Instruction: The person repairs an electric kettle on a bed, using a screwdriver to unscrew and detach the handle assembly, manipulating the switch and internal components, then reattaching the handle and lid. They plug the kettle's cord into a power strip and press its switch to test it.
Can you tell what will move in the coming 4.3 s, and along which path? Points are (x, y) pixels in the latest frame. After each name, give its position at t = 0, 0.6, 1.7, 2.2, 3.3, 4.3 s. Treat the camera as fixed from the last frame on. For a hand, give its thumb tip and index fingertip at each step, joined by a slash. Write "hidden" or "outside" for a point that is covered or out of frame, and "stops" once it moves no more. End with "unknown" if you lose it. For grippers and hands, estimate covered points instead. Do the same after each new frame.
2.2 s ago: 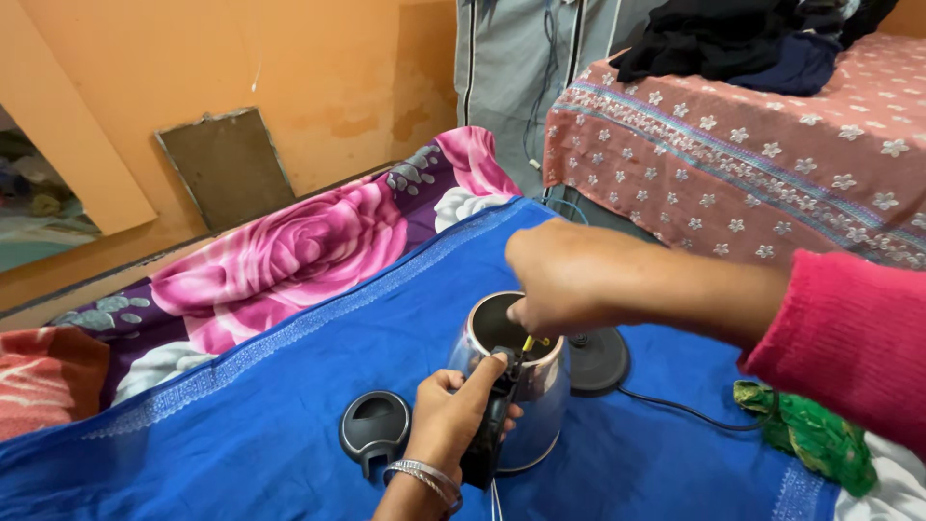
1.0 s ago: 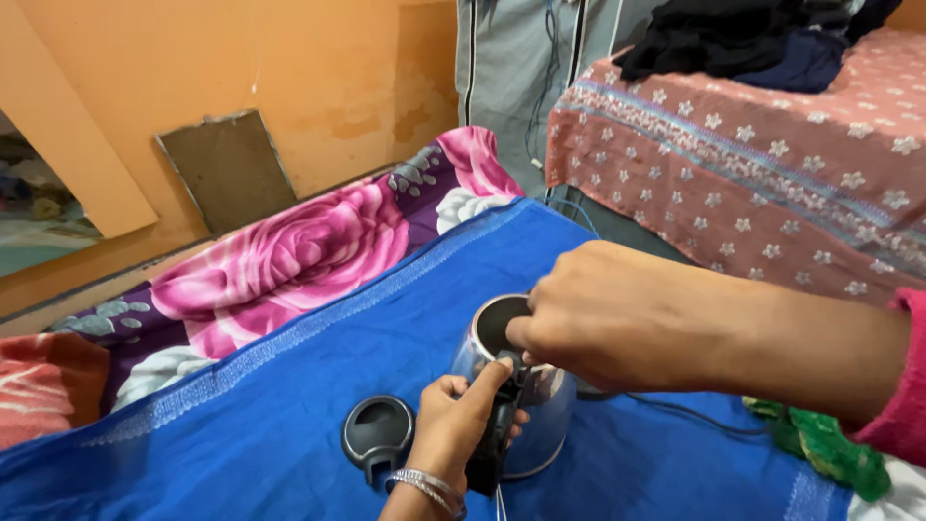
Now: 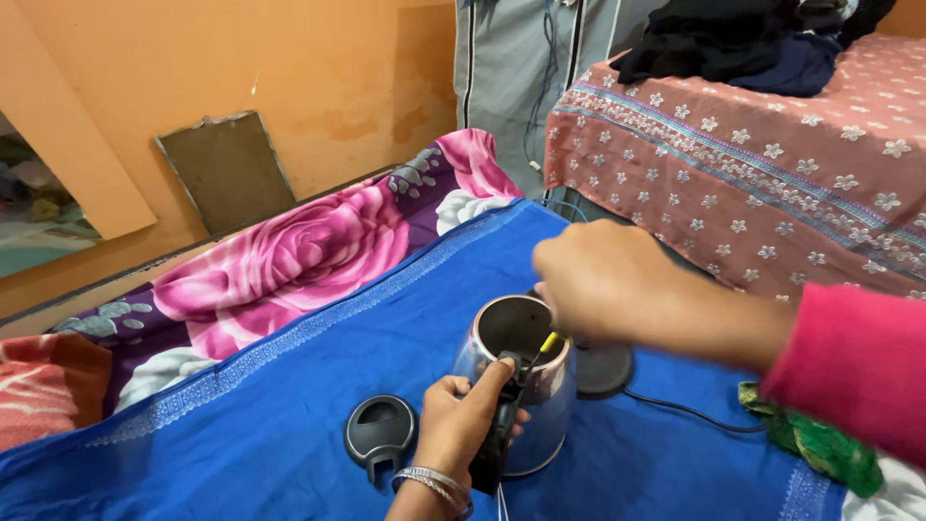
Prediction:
steel electric kettle with black handle: (517, 385) (518, 391) (522, 400) (530, 386) (511, 384) (491, 344)
green and yellow screwdriver: (550, 340) (529, 352) hidden hidden (507, 318) (483, 297)
left hand: (506, 360)/(480, 389) (542, 384)/(523, 338) (525, 347)/(535, 322) (511, 332)/(515, 316) (519, 369)/(452, 349) (491, 333)/(426, 308)
right hand: (543, 304)/(569, 298) (558, 342)/(531, 328) (518, 337)/(515, 304) (518, 343)/(515, 309) (492, 303)/(525, 279) (491, 298)/(489, 265)

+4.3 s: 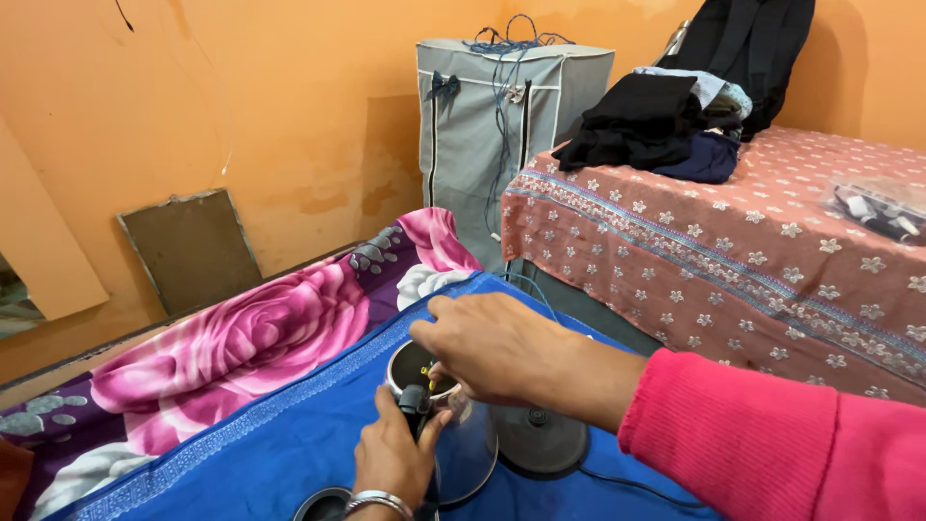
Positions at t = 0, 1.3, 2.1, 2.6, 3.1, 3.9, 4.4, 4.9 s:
steel electric kettle with black handle: (449, 423) (459, 442) (470, 434) (473, 440) (481, 439) (474, 434) (475, 437) (469, 433)
green and yellow screwdriver: (433, 379) (448, 386) (504, 470) (524, 461) (527, 472) (515, 461) (527, 464) (514, 454)
left hand: (448, 411)/(383, 387) (473, 440)/(396, 365) (505, 485)/(430, 384) (516, 476)/(436, 378) (522, 482)/(445, 382) (515, 483)/(434, 386) (518, 487)/(436, 386) (511, 480)/(425, 384)
right hand: (440, 380)/(438, 347) (444, 361)/(479, 340) (522, 501)/(551, 495) (514, 495)/(541, 450) (563, 504)/(568, 486) (576, 476)/(566, 451) (529, 470)/(566, 480) (568, 469)/(549, 444)

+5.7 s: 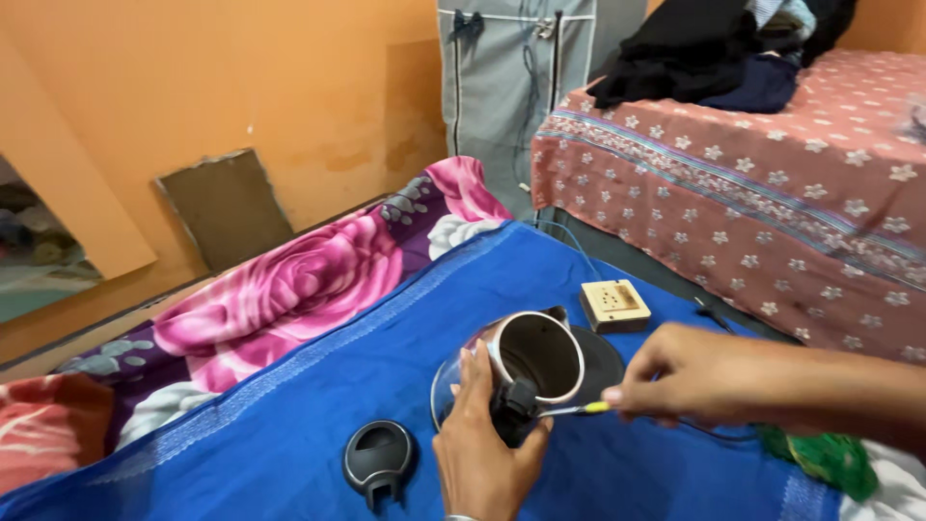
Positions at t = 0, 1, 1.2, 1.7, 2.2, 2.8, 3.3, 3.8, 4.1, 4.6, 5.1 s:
steel electric kettle with black handle: (512, 376) (522, 382) (520, 383) (516, 381) (515, 377) (494, 385) (484, 368) (481, 369) (474, 362) (466, 382) (462, 383)
green and yellow screwdriver: (598, 408) (584, 379) (579, 389) (581, 378) (564, 363) (596, 366) (567, 375) (571, 421) (580, 426) (594, 416) (584, 411)
left hand: (546, 418)/(472, 336) (571, 437)/(516, 338) (574, 445)/(518, 343) (568, 433)/(511, 336) (557, 421)/(494, 330) (504, 340)/(470, 337) (471, 289)/(439, 307) (479, 295)/(447, 297) (445, 285)/(417, 310) (390, 318)/(386, 319) (389, 316)/(391, 319)
right hand: (614, 398)/(638, 419) (646, 390)/(600, 361) (643, 405)/(615, 370) (582, 408)/(578, 348) (558, 354)/(592, 354) (609, 374)/(601, 356) (573, 386)/(572, 361) (571, 437)/(574, 408) (583, 448)/(587, 415) (593, 438)/(600, 406) (587, 434)/(594, 398)

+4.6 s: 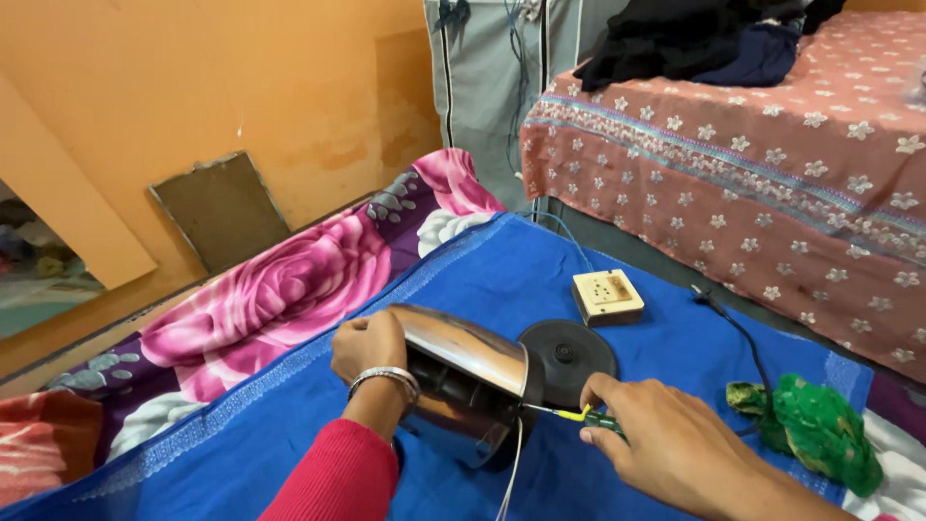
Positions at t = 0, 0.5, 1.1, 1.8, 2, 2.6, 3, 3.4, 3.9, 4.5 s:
steel electric kettle with black handle: (457, 382) (454, 383) (449, 387) (455, 385) (456, 383) (472, 374) (463, 371) (473, 367) (470, 374) (483, 387)
green and yellow screwdriver: (580, 417) (570, 412) (558, 415) (568, 410) (568, 411) (571, 407) (562, 396) (642, 457) (655, 488) hidden
small black kettle switch on white wires: hidden hidden hidden outside outside outside outside outside (506, 500) (527, 444)
left hand: (377, 320)/(374, 320) (376, 318)/(380, 321) (362, 332)/(362, 334) (371, 328)/(375, 329) (371, 326)/(375, 327) (410, 303)/(400, 307) (390, 306)/(384, 309) (414, 297)/(409, 294) (519, 352)/(504, 326) (499, 327)/(503, 329)
right hand: (580, 439)/(588, 405) (574, 435)/(582, 397) (559, 438)/(569, 399) (575, 434)/(584, 403) (578, 435)/(587, 405) (619, 436)/(579, 383) (570, 400)/(606, 426) (642, 471)/(644, 457) outside (525, 477)/(529, 456)

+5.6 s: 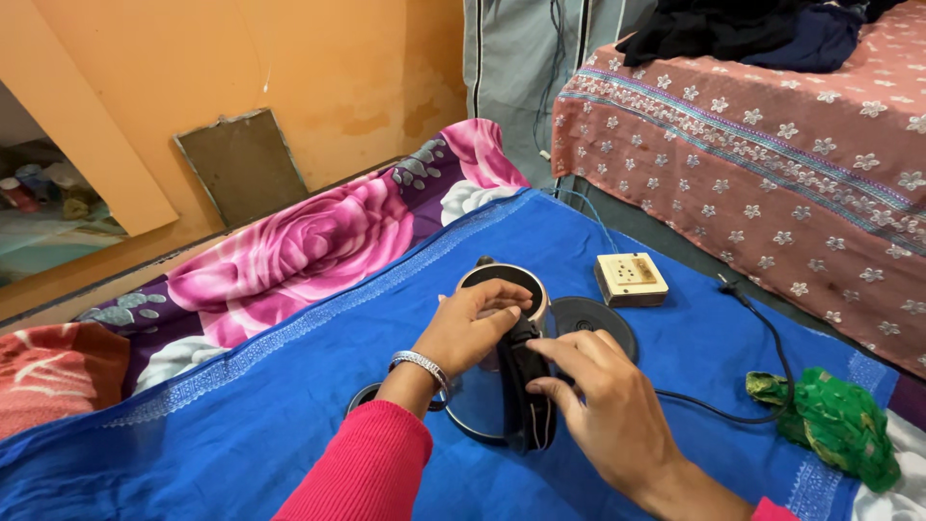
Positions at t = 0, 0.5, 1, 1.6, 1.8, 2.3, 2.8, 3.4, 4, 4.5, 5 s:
left hand: (516, 313)/(526, 300) (520, 323)/(530, 314) (527, 326)/(529, 321) (525, 319)/(531, 318) (528, 320)/(534, 318) (528, 332)/(529, 315) (516, 362)/(497, 327) stops
right hand: (538, 391)/(534, 347) (536, 395)/(531, 340) (534, 405)/(531, 347) (537, 402)/(526, 346) (539, 404)/(532, 351) (534, 399)/(538, 350) (534, 387)/(546, 356) (534, 381)/(543, 362) (532, 380)/(541, 364) (526, 369)/(522, 383) (530, 363)/(530, 385)

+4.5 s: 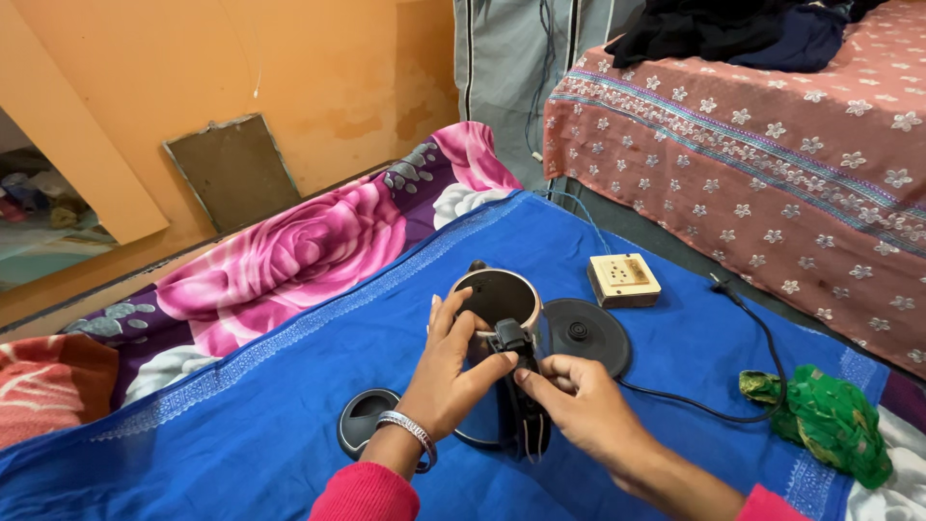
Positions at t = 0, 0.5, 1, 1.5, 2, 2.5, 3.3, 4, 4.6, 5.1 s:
steel electric kettle with black handle: (495, 357) (492, 358) (493, 366) (493, 366) (493, 366) (493, 366) (501, 371) (507, 387) stops
round black kettle lid: (368, 421) (368, 421) (368, 421) (380, 416) (379, 341) (546, 216) (625, 265) (530, 287) (503, 287) (490, 287)
left hand: (509, 359)/(490, 337) (508, 360)/(490, 333) (458, 331)/(468, 318) (409, 450)/(362, 400) (417, 365)/(355, 323) (569, 288)/(499, 195) (502, 379)/(465, 358) (508, 401)/(464, 324) (517, 408)/(433, 301) (522, 414)/(437, 304)
right hand: (520, 372)/(516, 387) (524, 367)/(525, 389) (537, 356)/(536, 360) (556, 349)/(573, 313) (569, 319)/(577, 294) (533, 230)/(535, 244) (604, 266)/(584, 243) (536, 300)/(512, 261) (519, 304)/(496, 271) (520, 318)/(500, 276)

